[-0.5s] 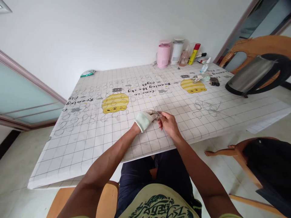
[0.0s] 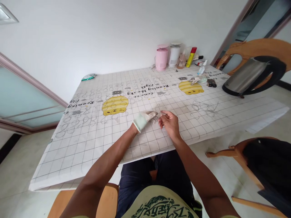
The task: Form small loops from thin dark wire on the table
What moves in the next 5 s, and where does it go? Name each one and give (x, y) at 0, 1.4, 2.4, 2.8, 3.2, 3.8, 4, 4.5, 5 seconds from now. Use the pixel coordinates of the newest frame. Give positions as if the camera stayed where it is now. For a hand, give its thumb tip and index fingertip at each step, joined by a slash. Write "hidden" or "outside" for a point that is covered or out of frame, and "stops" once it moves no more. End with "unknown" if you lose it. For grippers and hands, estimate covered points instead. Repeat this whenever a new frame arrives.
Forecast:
left hand: (158, 112)/(158, 115) (154, 116)/(157, 115) stops
right hand: (160, 114)/(160, 112) (161, 116)/(158, 113) (162, 116)/(157, 115) (160, 116)/(159, 114) (162, 116)/(157, 114) (160, 117)/(160, 110) (164, 115)/(162, 116) (159, 117)/(158, 121) (161, 116)/(161, 122)

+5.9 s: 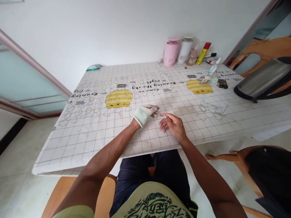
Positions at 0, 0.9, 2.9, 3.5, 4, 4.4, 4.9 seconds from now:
thin dark wire piece: (159, 116) (160, 115) (143, 105) (141, 105) (133, 107) (138, 104) hidden
left hand: (158, 107)/(159, 109) (159, 103)/(159, 110) (177, 134)/(171, 139) (180, 139)/(171, 140) unknown
right hand: (165, 115)/(160, 116) (170, 112)/(165, 114) (143, 104)/(145, 105) (144, 105)/(142, 103) (137, 114)/(134, 107) (150, 106)/(146, 101) (230, 105)/(226, 104)

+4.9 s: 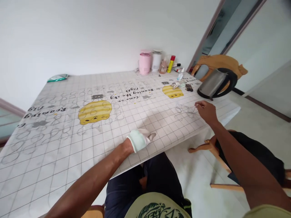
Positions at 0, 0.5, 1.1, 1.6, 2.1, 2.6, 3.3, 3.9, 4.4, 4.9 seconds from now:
thin dark wire piece: (193, 109) (180, 116) (152, 128) (145, 129) (142, 118) (132, 110) (134, 111) (134, 112) (135, 114) (135, 114)
left hand: (155, 134)/(146, 142) (151, 136)/(148, 139) (149, 127)/(149, 130) (144, 129)/(146, 131) (141, 121)/(141, 123) (129, 112)/(131, 117) (134, 113)/(134, 118) (135, 112)/(134, 116) (139, 114)/(134, 120) (139, 114)/(135, 120)
right hand: (197, 105)/(194, 105) (182, 119)/(178, 116) (154, 142)/(150, 131) (149, 147)/(143, 136) (143, 118)/(142, 118) (135, 106)/(135, 108) (136, 106)/(135, 109) (138, 105)/(134, 109) (139, 107)/(135, 113) (139, 108)/(136, 113)

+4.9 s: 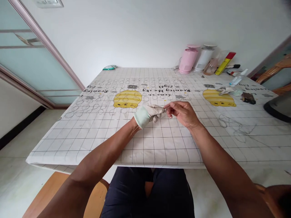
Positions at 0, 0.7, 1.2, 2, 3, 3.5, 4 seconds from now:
thin dark wire piece: (164, 109) (164, 102) (162, 103) (164, 104) (165, 107) (167, 109) (168, 112)
left hand: (168, 110)/(161, 115) (165, 111)/(161, 100) (161, 110)/(158, 102) (162, 104)/(162, 102) (162, 108)/(163, 109) (162, 111)/(164, 112) (163, 114)/(164, 114)
right hand: (172, 103)/(165, 108) (175, 98)/(167, 104) (171, 100)/(166, 104) (173, 99)/(168, 105) (174, 101)/(167, 107) (176, 101)/(172, 109) (175, 103)/(174, 113)

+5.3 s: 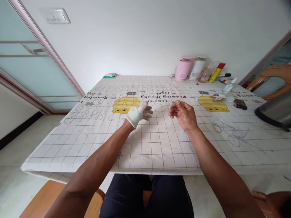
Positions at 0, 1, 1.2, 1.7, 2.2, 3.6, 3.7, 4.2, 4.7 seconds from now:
thin dark wire piece: (161, 107) (160, 113) (161, 115) (161, 114) (161, 116) (160, 117) (160, 117) (157, 116) (158, 118)
left hand: (150, 101)/(152, 109) (159, 112)/(161, 112) (159, 113)/(161, 112) (158, 114)/(161, 114) (157, 116)/(161, 118) (157, 118)/(161, 116) (157, 117)/(161, 116) (153, 114)/(157, 113) (156, 120)/(157, 124)
right hand: (177, 101)/(172, 107) (160, 111)/(161, 108) (158, 114)/(160, 108) (161, 114)/(161, 107) (162, 115)/(161, 111) (162, 115)/(160, 111) (161, 114)/(160, 110) (160, 112)/(157, 111) (161, 117)/(158, 122)

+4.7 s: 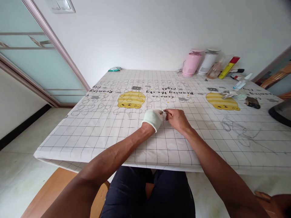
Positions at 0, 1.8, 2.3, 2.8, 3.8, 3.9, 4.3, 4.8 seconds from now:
thin dark wire piece: hidden hidden hidden (258, 140) (187, 140) (183, 140) (183, 136) (176, 118)
left hand: (161, 115)/(163, 119) (180, 132)/(169, 136) (177, 130)/(170, 134) (176, 129)/(170, 136) unknown
right hand: (167, 112)/(163, 117) (165, 110)/(165, 114) (182, 122)/(183, 129) (268, 144)/(260, 144) (186, 156)/(182, 142) (182, 155)/(178, 141) (188, 151)/(179, 139) (181, 112)/(176, 115)

